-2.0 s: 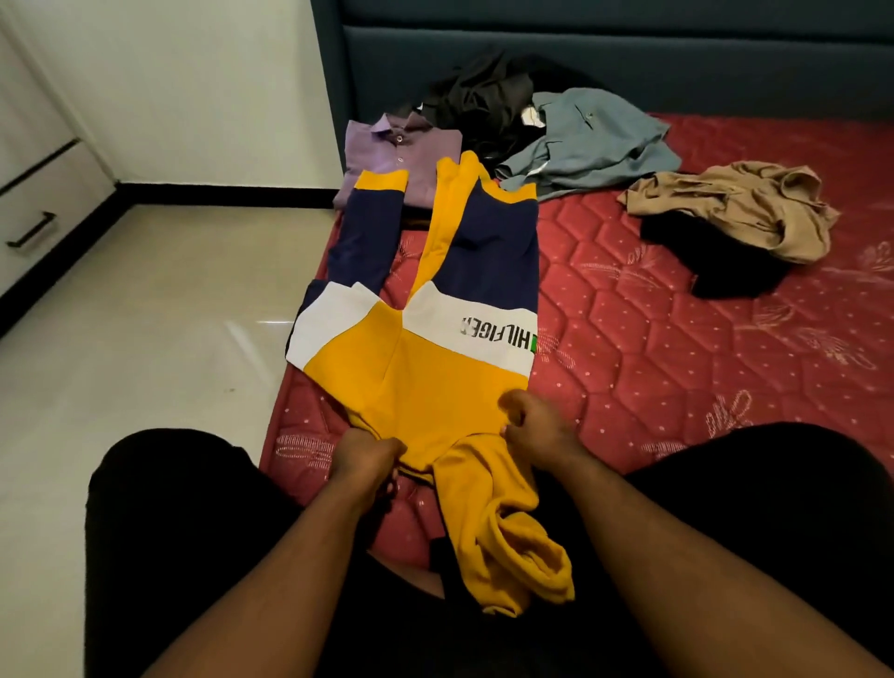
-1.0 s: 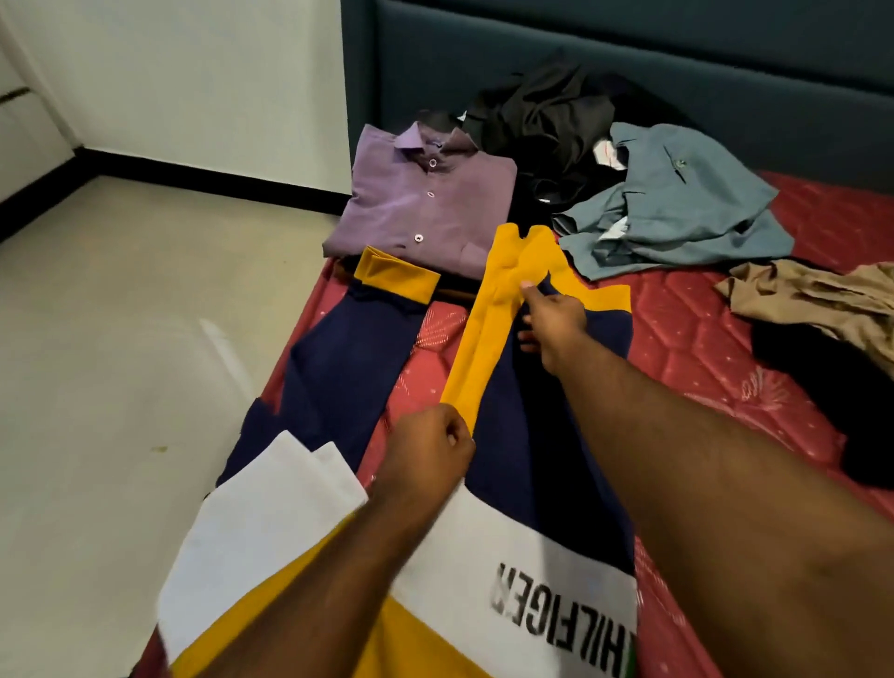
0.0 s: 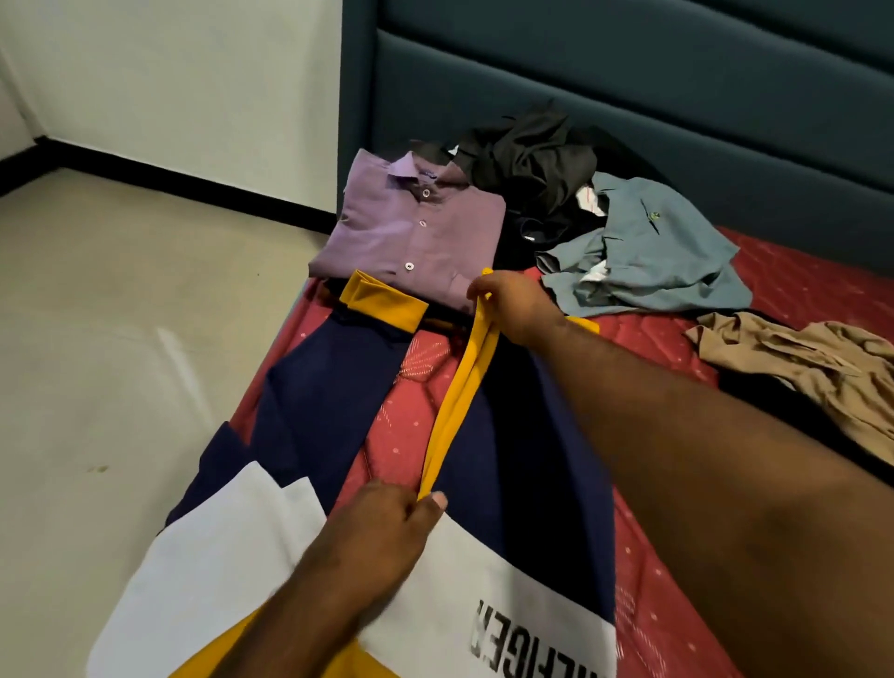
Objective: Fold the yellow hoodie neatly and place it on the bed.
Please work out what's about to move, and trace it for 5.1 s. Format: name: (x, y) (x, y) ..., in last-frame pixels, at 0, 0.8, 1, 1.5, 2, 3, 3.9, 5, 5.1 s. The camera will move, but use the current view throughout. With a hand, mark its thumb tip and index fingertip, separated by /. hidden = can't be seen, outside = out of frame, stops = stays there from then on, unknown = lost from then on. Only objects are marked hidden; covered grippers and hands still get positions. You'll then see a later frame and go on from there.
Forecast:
yellow, white and navy hoodie: (468, 566) (458, 586) (452, 579) (473, 601) (459, 605) (509, 518) (517, 592) (473, 600) (473, 615)
left hand: (442, 482)/(409, 535) (457, 530)/(456, 559) (434, 542)/(416, 573) (455, 553)/(408, 585) (394, 577)/(365, 584) (588, 585)/(564, 567) outside (155, 550)/(177, 577) (146, 539)/(159, 534)
right hand: (490, 309)/(469, 299) (486, 375)/(469, 363) (488, 359)/(470, 350) (579, 316)/(561, 309) (528, 357)/(513, 354) (618, 400)/(605, 367) (617, 469)/(617, 436) (293, 531)/(310, 482) (300, 549)/(310, 486)

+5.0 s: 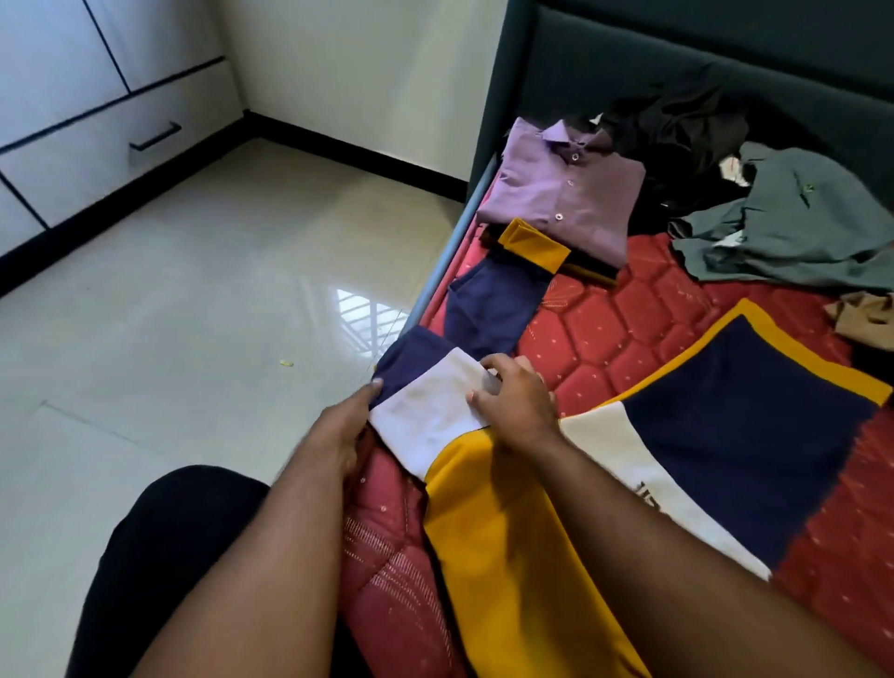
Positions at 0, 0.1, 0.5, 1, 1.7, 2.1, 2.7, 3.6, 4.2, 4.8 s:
yellow, white and navy hoodie: (601, 454) (601, 461) (662, 512) (602, 442) (604, 447) (616, 460) (638, 486) (635, 490) (663, 495) (640, 447)
left hand: (383, 385)/(389, 409) (381, 375)/(388, 375) (750, 426)/(722, 403) (709, 516)/(705, 447) (685, 495)/(701, 454) (760, 560)/(709, 495) (562, 383)/(539, 370) (575, 412)/(568, 386) (621, 471)/(657, 454) (696, 491)/(687, 495)
right hand: (472, 389)/(482, 361) (476, 400)/(483, 363) (750, 357)/(735, 346) (752, 370)/(776, 372) (793, 388)/(812, 371) (815, 367)/(841, 346) (654, 357)/(657, 353) (556, 320)/(545, 319) (612, 266)/(609, 263) (747, 355)/(771, 356)

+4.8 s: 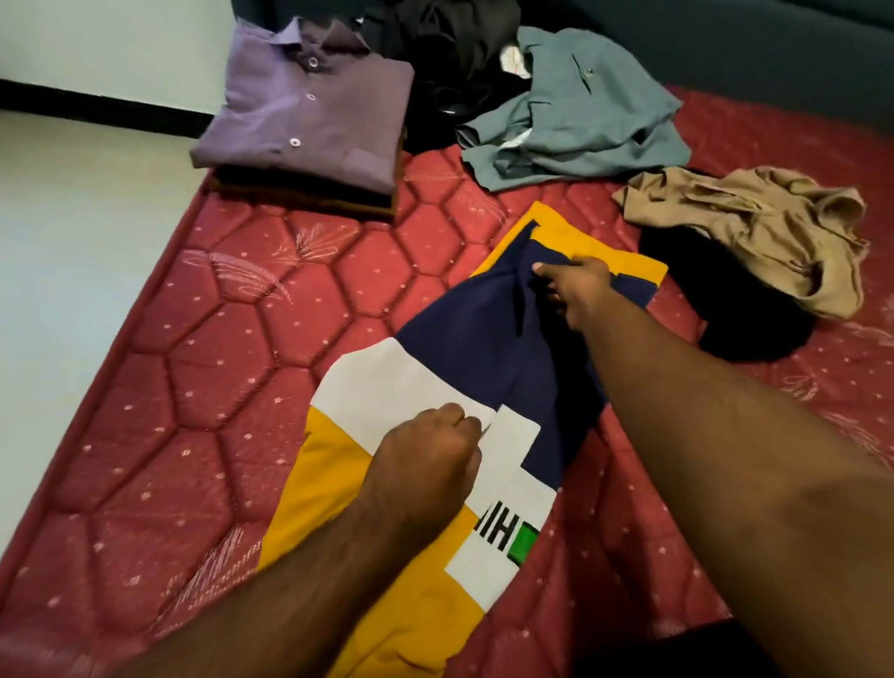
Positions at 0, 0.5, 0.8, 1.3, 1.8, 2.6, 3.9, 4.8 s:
yellow, white and navy hoodie: (426, 398) (437, 395) (434, 395) (442, 416) (444, 420) (433, 540) (487, 459) (476, 443)
left hand: (472, 435)/(470, 439) (535, 477)/(507, 407) (525, 462)/(512, 411) (524, 462)/(511, 470) (540, 469)/(540, 409) outside (455, 532)/(457, 480) (363, 534)/(351, 465)
right hand: (532, 265)/(558, 259) (571, 238)/(617, 246) (611, 226)/(605, 214) (611, 260)/(647, 234) (551, 328)/(577, 279) outside (533, 519)/(591, 490) (504, 512)/(525, 435)

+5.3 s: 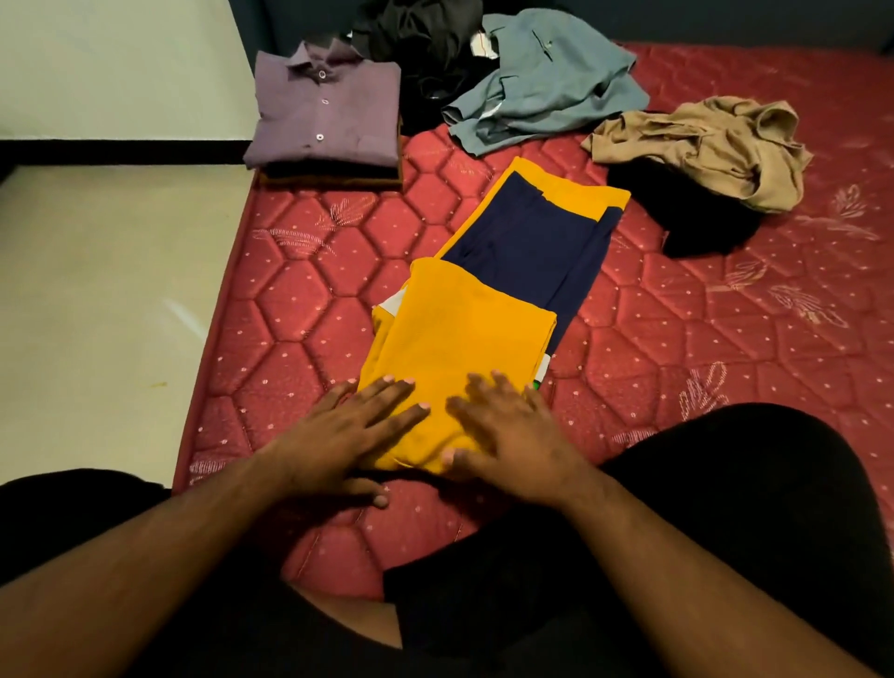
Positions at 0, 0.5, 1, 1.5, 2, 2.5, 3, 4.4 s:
yellow, white and navy hoodie: (482, 315) (472, 353) (498, 310) (508, 304) (511, 294) (503, 297) (453, 349) (324, 220)
left hand: (391, 500)/(420, 404) (361, 454)/(389, 420) (465, 292)/(472, 222) (504, 239)/(503, 196) (453, 301)/(430, 271) (427, 320)/(416, 311) (343, 414)/(380, 358) (280, 166)/(246, 173)
right hand: (439, 454)/(449, 381) (468, 469)/(466, 468) (574, 263)/(563, 253) (591, 256)/(619, 211) (550, 267)/(565, 238) (525, 374)/(500, 324) (510, 423)/(471, 412) (377, 186)/(389, 171)

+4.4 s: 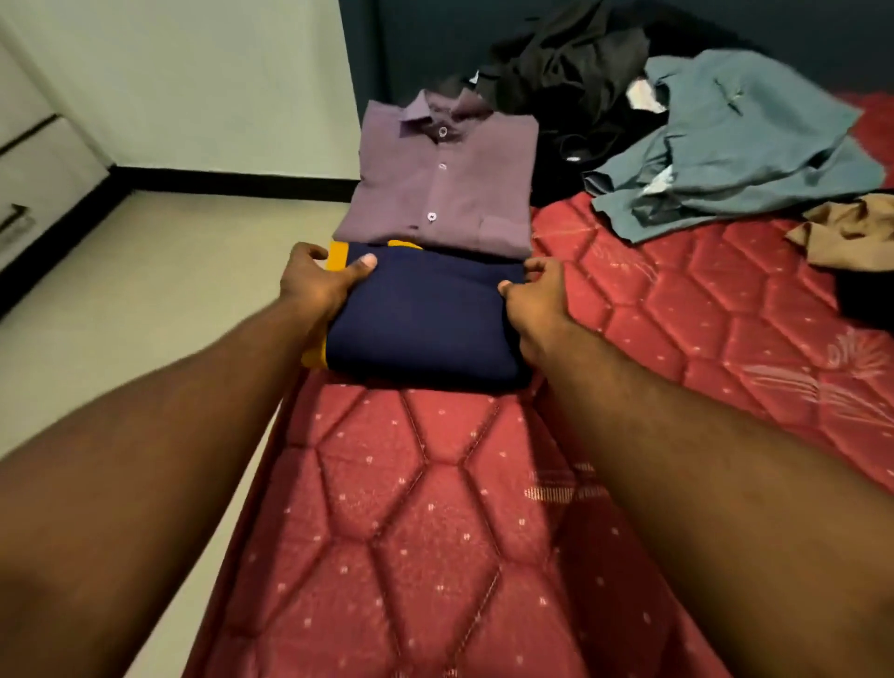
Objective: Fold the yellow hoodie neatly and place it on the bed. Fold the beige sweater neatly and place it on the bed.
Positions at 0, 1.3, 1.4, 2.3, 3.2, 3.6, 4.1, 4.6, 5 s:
yellow, white and navy hoodie: (419, 315) (422, 296) stops
beige sweater: (852, 233) (852, 233) outside outside outside outside (735, 677) outside outside
black garment with small logo: (869, 298) outside outside outside stops
left hand: (375, 254)/(332, 255) (868, 408)/(847, 348) (856, 390)/(849, 329) (673, 499)/(716, 541) outside outside outside outside outside
right hand: (498, 285)/(518, 267) outside outside/(892, 386) outside outside outside outside outside outside

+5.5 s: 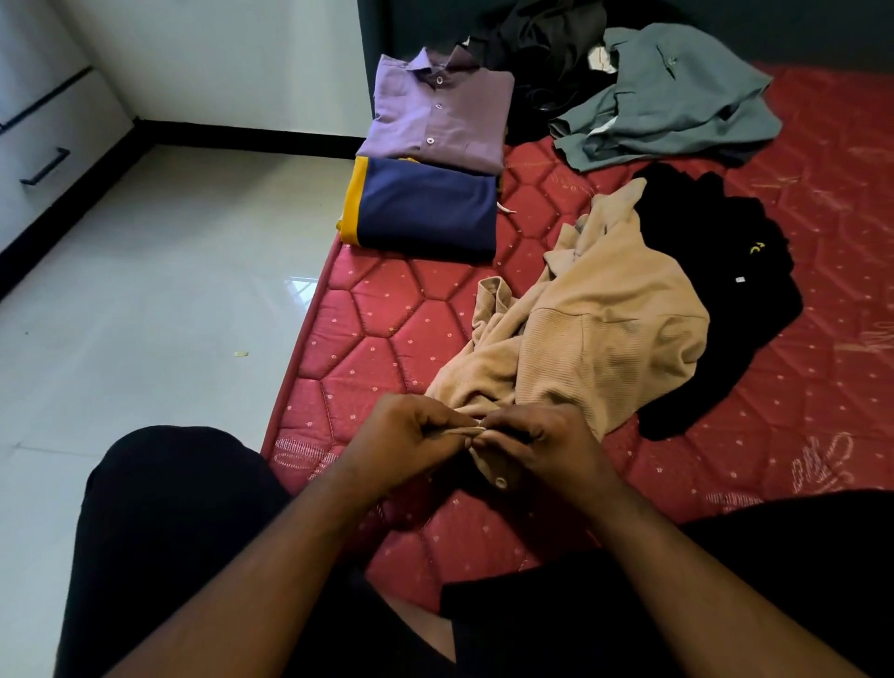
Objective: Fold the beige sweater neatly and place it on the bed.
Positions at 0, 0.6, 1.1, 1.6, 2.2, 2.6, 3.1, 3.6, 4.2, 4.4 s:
beige sweater: (580, 328) (591, 328) (585, 330) (584, 329) (582, 324) (579, 324) (589, 327) (581, 323) (569, 326) (606, 111)
left hand: (463, 437)/(475, 420) (471, 425)/(494, 414) (485, 426)/(487, 429) (474, 420)/(486, 407) (434, 395)/(436, 391) (434, 380)/(438, 378) (462, 408)/(471, 395) (474, 433)/(481, 415) (514, 351)/(511, 351) outside
right hand: (479, 430)/(474, 422) (482, 421)/(483, 410) (491, 425)/(504, 431) (493, 412)/(485, 415) (508, 481)/(499, 437) (486, 413)/(490, 394) (492, 405)/(477, 400) (486, 421)/(470, 376) (549, 276)/(534, 247) outside

